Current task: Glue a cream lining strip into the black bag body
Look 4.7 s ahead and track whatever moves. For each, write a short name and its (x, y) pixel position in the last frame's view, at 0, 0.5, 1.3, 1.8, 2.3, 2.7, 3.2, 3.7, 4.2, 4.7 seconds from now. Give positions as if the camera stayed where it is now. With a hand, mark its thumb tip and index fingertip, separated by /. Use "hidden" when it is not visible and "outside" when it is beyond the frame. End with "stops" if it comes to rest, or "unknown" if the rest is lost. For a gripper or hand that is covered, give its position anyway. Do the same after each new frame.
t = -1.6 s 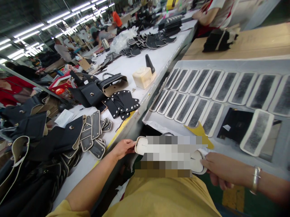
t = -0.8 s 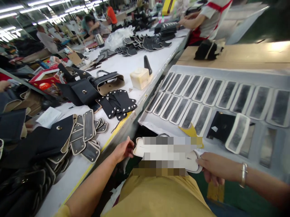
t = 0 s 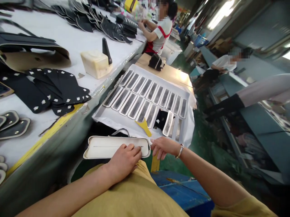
cream lining strip: (116, 147) (114, 147) (115, 146) (113, 147) (119, 146) (120, 148) (120, 149) (121, 149) (120, 152) (121, 158)
black bag body: (103, 162) (102, 162) (102, 161) (102, 161) (116, 159) (118, 162) (119, 165) (119, 164) (119, 168) (118, 174)
left hand: (137, 166)/(141, 155) (137, 164)/(139, 155) (136, 157)/(139, 156) (136, 156)/(139, 153) (95, 135)/(97, 137) (91, 143)/(83, 145) (95, 142)/(100, 133) (97, 141)/(104, 140) (98, 144)/(105, 144) (96, 148)/(99, 149)
right hand: (150, 140)/(152, 150) (147, 150)/(149, 155) (150, 147)/(150, 154) (147, 145)/(149, 151) (143, 146)/(149, 152) (143, 146)/(148, 151) (147, 143)/(146, 133) (142, 140)/(141, 142) (145, 142)/(144, 145) unknown

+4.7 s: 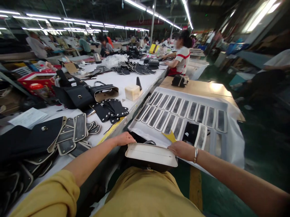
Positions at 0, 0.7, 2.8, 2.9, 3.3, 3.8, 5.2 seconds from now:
cream lining strip: (151, 154) (148, 152) (155, 151) (155, 150) (150, 149) stops
black bag body: (149, 166) (148, 163) (153, 157) (152, 157) (149, 155) (149, 139) (151, 141)
left hand: (135, 142)/(136, 145) (135, 142)/(138, 143) (153, 143)/(156, 143) unknown

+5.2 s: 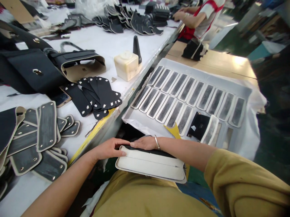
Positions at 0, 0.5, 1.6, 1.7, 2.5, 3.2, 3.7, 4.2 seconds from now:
cream lining strip: (151, 165) (152, 166) (151, 164) (152, 166) (153, 167) (148, 166) (147, 171) (156, 172)
black bag body: (152, 153) (160, 154) (170, 187) (172, 190) (172, 192) (173, 191) (162, 199) (156, 197)
left hand: (125, 154)/(132, 145) (127, 153)/(133, 145) (169, 184)/(170, 182) (169, 185)/(170, 182) (173, 190)/(173, 184) (172, 181)/(169, 180) (170, 182)/(169, 181) (156, 183)/(155, 187)
right hand: (129, 144)/(129, 152) (129, 149)/(131, 150) (187, 190)/(181, 184) (189, 194)/(182, 187) (185, 189)/(185, 193) (185, 183)/(187, 181) (179, 208)/(172, 191) (173, 204)/(169, 186)

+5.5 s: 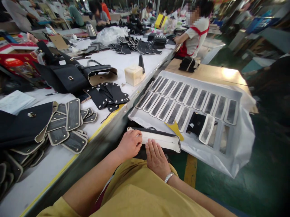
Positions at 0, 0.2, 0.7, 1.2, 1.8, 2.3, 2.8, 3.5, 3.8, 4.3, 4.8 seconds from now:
black bag body: (142, 153) (140, 152) (136, 149) (154, 149) (144, 151) (154, 152) (153, 147) (148, 147) (147, 146) stops
yellow plastic scraper tool: (175, 130) (175, 130) (175, 130) (175, 130) (175, 130) (176, 130) (172, 129) (164, 126) (149, 136) (140, 134) (138, 135)
left hand: (140, 143)/(140, 145) (134, 143)/(136, 135) (129, 141)/(131, 142) (127, 140)/(124, 128) (129, 140)/(126, 128) (134, 138)/(129, 130) (135, 139)/(131, 125) (120, 126)/(134, 127) (119, 128)/(132, 127) (117, 128)/(132, 127) (121, 129)/(129, 129)
right hand: (149, 155)/(146, 145) (147, 155)/(145, 144) (142, 152)/(139, 142) (134, 149)/(131, 140) (152, 157)/(149, 144) (185, 135)/(185, 131) (176, 132)/(176, 131) (159, 116)/(158, 120) (140, 121)/(148, 125) (122, 122)/(130, 122) (122, 125)/(128, 124)

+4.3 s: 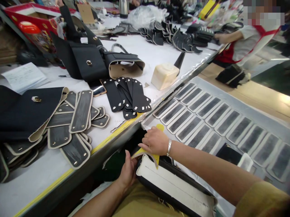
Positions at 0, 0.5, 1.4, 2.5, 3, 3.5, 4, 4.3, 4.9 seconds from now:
cream lining strip: (174, 186) (175, 185) (180, 196) (175, 190) (178, 192) (177, 191) (175, 192) (177, 194) (185, 197)
black bag body: (165, 197) (169, 199) (174, 210) (177, 209) (181, 210) (180, 209) (177, 210) (178, 210) (186, 213)
yellow plastic scraper tool: (152, 153) (150, 154) (205, 177) (221, 209) (223, 211) (218, 205) (219, 208) (222, 213) (220, 214)
left hand: (128, 149)/(147, 150) (134, 154)/(143, 153) (153, 162)/(155, 161) (224, 186)/(218, 208) (216, 176)/(216, 208) (218, 180)/(200, 196) (217, 190)/(198, 195) (221, 196)/(199, 197) (231, 210)/(215, 204)
right hand: (139, 145)/(147, 144) (137, 150)/(144, 146) (199, 157)/(199, 170) (222, 183)/(220, 197) (219, 183)/(219, 195) (216, 181)/(215, 192) (217, 184)/(215, 193) (217, 186)/(216, 195) (218, 191)/(217, 200)

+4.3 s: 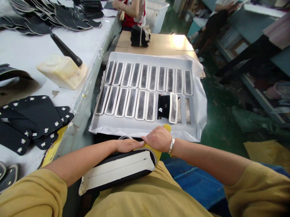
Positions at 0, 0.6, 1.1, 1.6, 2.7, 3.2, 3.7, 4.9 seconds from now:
cream lining strip: (118, 169) (120, 168) (125, 168) (127, 169) (117, 171) (117, 172) (115, 172) (113, 169)
black bag body: (121, 180) (124, 178) (128, 180) (131, 181) (112, 188) (108, 191) (104, 190) (107, 160)
yellow plastic scraper tool: (156, 149) (158, 150) (180, 159) (180, 165) (171, 177) (168, 171) (164, 170) (160, 173)
left hand: (145, 142)/(143, 151) (149, 147)/(151, 147) (155, 153)/(153, 152) (150, 153)/(155, 153) (148, 167)/(147, 145) (146, 166)/(151, 144) (142, 165)/(152, 144) (147, 175)/(150, 148)
right hand: (142, 137)/(151, 141) (144, 140)/(152, 143) (173, 146)/(173, 157) (174, 154)/(175, 165) (170, 183)/(170, 173) (164, 175)/(165, 169) (161, 174)/(161, 169) (156, 173)/(153, 168)

